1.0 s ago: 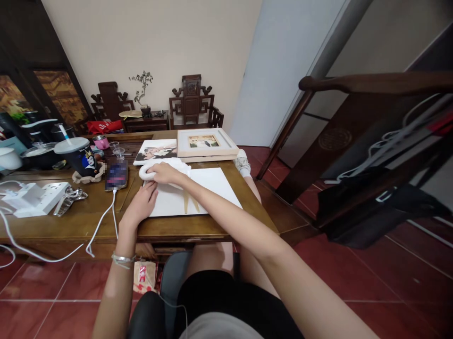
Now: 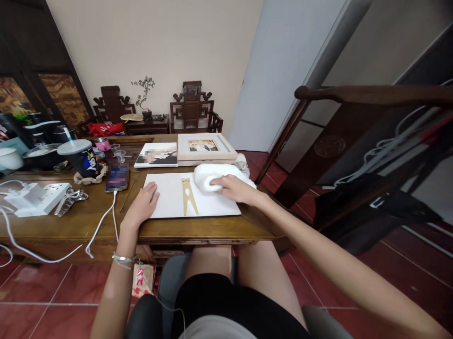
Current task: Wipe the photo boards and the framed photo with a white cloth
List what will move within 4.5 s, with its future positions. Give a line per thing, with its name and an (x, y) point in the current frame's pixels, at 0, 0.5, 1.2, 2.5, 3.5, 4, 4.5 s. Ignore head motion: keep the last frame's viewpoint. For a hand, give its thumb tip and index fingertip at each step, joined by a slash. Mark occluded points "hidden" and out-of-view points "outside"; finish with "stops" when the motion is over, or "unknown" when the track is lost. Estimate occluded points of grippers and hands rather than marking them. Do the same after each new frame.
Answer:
white cloth: (218, 178) (219, 193) (215, 183) (220, 194) (204, 172) (207, 193) (206, 199)
right hand: (225, 191)/(208, 192) (238, 206)/(219, 209) (228, 196)/(211, 198) (235, 212)/(214, 211) (203, 180)/(188, 177) (218, 211)/(194, 209) (222, 217)/(199, 218)

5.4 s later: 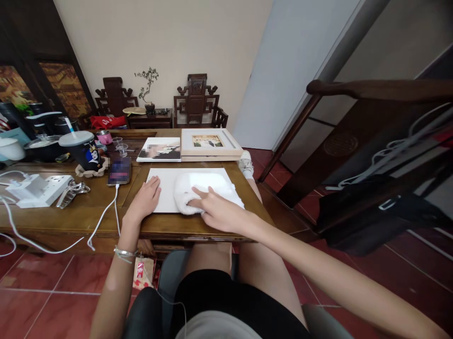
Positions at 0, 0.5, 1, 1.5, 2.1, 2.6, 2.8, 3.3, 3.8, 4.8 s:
white cloth: (202, 191) (199, 191) (191, 173) (192, 205) (183, 172) (183, 183) (186, 201) (186, 181) (175, 174) (181, 167)
left hand: (160, 189)/(163, 181) (160, 188)/(163, 180) (160, 189)/(162, 180) (159, 189)/(162, 180) (159, 188)/(162, 179) (159, 189)/(163, 179) (159, 189)/(163, 180) (159, 189)/(163, 181) (150, 174)/(155, 167) (160, 188)/(164, 180)
right hand: (208, 211)/(186, 207) (203, 210)/(183, 205) (190, 188)/(177, 185) (200, 229)/(180, 230) (181, 185)/(168, 182) (184, 202)/(168, 199) (191, 224)/(172, 223) (186, 198)/(172, 193) (169, 194)/(157, 191) (177, 177)/(169, 179)

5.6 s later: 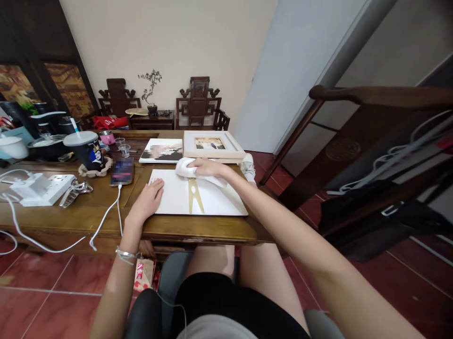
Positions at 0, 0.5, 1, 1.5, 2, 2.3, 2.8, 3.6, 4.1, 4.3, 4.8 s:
white cloth: (197, 169) (224, 175) (228, 196) (217, 169) (230, 203) (234, 212) (216, 173) (215, 209) (204, 177) (201, 174) (199, 204)
right hand: (199, 175)/(187, 176) (230, 189)/(213, 189) (249, 213)/(229, 211) (220, 175)/(209, 176) (253, 223)/(229, 224) (263, 235)/(234, 235) (221, 180)/(206, 181) (234, 230)/(212, 234) (203, 188)/(189, 191) (196, 185)/(185, 186) (209, 226)/(188, 229)

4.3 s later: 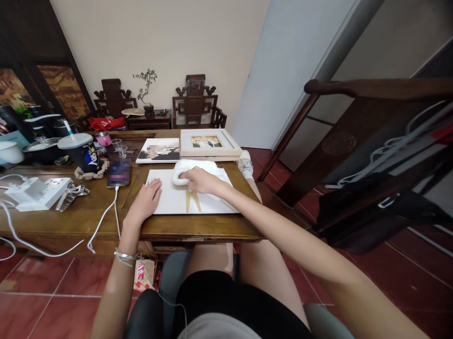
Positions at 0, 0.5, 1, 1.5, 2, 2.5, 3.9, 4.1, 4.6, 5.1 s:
white cloth: (197, 173) (195, 204) (186, 183) (181, 181) (181, 202) (179, 175) (169, 171) (159, 170) (189, 167) (219, 176)
left hand: (161, 190)/(164, 183) (160, 190)/(165, 183) (160, 190)/(165, 183) (160, 190)/(166, 182) (160, 190)/(165, 184) (152, 177)/(157, 172) (160, 188)/(162, 186) stops
right hand: (193, 185)/(181, 186) (206, 226)/(186, 229) (186, 197)/(171, 198) (186, 195)/(173, 199) (194, 219)/(179, 227) (176, 188)/(166, 190) (166, 175)/(163, 181) (159, 175)/(154, 179) (191, 169)/(181, 169) (228, 185)/(213, 188)

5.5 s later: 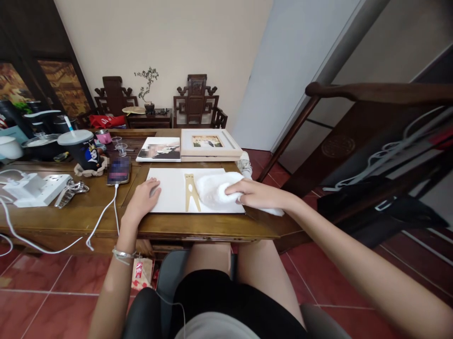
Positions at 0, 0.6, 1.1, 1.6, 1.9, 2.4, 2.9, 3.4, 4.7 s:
white cloth: (225, 190) (216, 171) (224, 201) (213, 170) (217, 177) (229, 205) (203, 173) (206, 201) (197, 204)
right hand: (240, 200)/(226, 202) (222, 178)/(212, 181) (250, 217)/(227, 220) (219, 176)/(206, 179) (227, 188)/(211, 191) (254, 216)/(229, 217) (204, 180)/(188, 180) (224, 219)/(203, 224) (208, 223)/(190, 229)

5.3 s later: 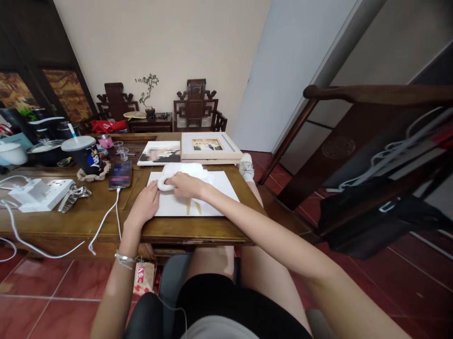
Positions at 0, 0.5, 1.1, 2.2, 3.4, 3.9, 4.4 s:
white cloth: (180, 176) (183, 206) (182, 176) (171, 192) (201, 170) (186, 171) hidden
right hand: (178, 189)/(168, 190) (196, 224)/(178, 229) (178, 187)/(169, 188) (175, 202)/(163, 208) (206, 172)/(193, 173) (185, 174)/(179, 180) unknown

